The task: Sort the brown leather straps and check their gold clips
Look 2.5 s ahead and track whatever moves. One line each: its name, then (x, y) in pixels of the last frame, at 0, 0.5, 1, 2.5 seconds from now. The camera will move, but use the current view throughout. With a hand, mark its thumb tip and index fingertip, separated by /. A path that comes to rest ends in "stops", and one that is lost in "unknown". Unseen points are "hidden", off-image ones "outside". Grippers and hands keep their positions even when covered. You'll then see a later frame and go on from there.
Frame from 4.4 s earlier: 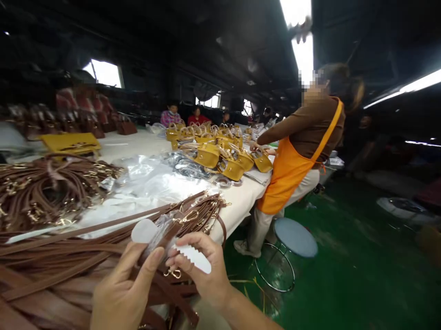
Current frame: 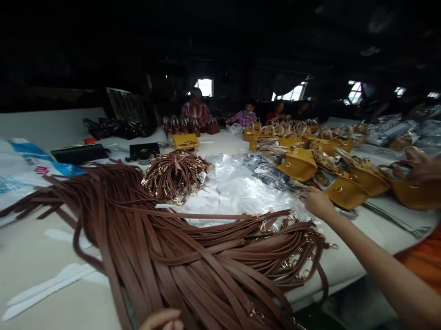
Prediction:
long brown leather strap: (196, 216) (175, 211) (156, 190) (136, 188)
right hand: (306, 199)/(299, 196) (203, 222)/(200, 217) (193, 203)/(194, 205) (214, 165)/(213, 170)

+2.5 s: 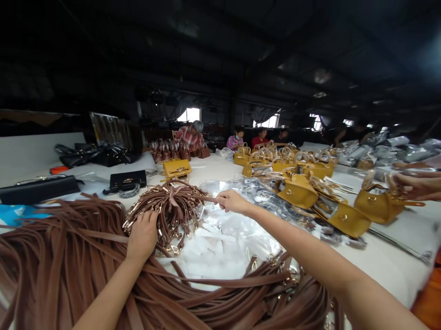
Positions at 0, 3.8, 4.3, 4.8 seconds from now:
long brown leather strap: (114, 237) outside outside outside

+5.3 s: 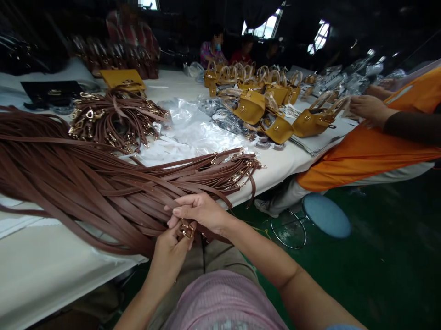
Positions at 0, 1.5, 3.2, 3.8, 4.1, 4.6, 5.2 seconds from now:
long brown leather strap: (200, 231) (188, 226) (265, 191) (246, 192) (238, 188) (238, 193) (242, 195)
short brown strap with gold buckle: (186, 231) (134, 259) hidden (224, 192) (229, 202) (210, 188) (229, 199)
left hand: (195, 225)/(193, 235) (137, 269)/(149, 243) unknown
right hand: (175, 211)/(170, 213) (236, 199)/(238, 199) (286, 196)/(262, 197) (274, 208)/(255, 198) (249, 201)/(235, 203) (258, 208)/(246, 205) (254, 188)/(245, 185)

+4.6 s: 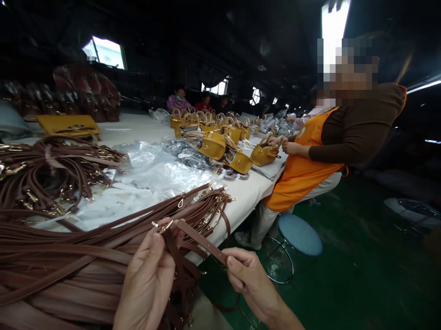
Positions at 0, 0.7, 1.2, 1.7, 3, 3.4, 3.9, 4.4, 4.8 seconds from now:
long brown leather strap: (205, 245) (209, 247) (197, 250) (206, 245) (168, 245) (234, 233) (227, 235) (234, 231) (178, 198)
short brown strap with gold buckle: (172, 247) (196, 255) (171, 257) (182, 258) hidden (206, 261) (204, 263) (204, 270) (180, 256)
left hand: (163, 230)/(164, 218) (194, 254)/(194, 234) (165, 259)/(169, 241) (177, 259)/(183, 232) unknown
right hand: (229, 259)/(217, 257) (220, 238)/(212, 233) (233, 243)/(216, 217) (242, 230)/(229, 202) (213, 243)/(208, 237) (218, 247)/(213, 255) (224, 240)/(220, 246) (229, 234)/(225, 235) (179, 231)/(195, 242)

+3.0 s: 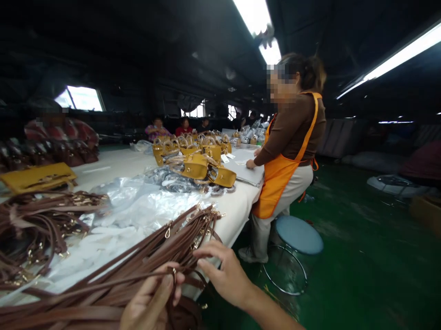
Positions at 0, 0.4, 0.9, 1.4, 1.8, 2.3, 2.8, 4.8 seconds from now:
long brown leather strap: (148, 275) (215, 245) (210, 249) (215, 244) (152, 224) (129, 240) (200, 233) (219, 268)
short brown strap with gold buckle: hidden (191, 281) (191, 285) (190, 292) (162, 283) (167, 289) (183, 283) hidden
right hand: (194, 261)/(191, 256) (199, 263)/(197, 273) (205, 254)/(204, 262) (209, 248)/(207, 249) (153, 256)/(171, 263) (149, 271)/(151, 270) (190, 251)/(189, 252) (201, 293)/(201, 297)

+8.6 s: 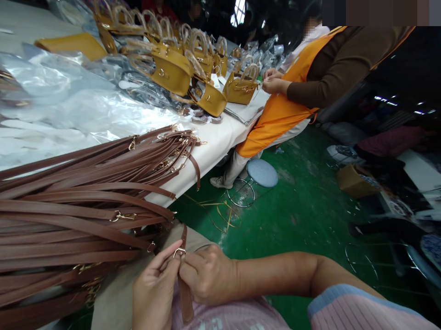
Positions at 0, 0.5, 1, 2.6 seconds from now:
long brown leather strap: (185, 291) (191, 291) (201, 233) (162, 262)
left hand: (181, 251)/(176, 241) (175, 254)/(174, 244) (187, 255)/(179, 243) (150, 273)/(160, 272)
right hand: (185, 277)/(183, 271) (186, 279)/(180, 270) (187, 245)/(188, 257) (174, 265)/(165, 264)

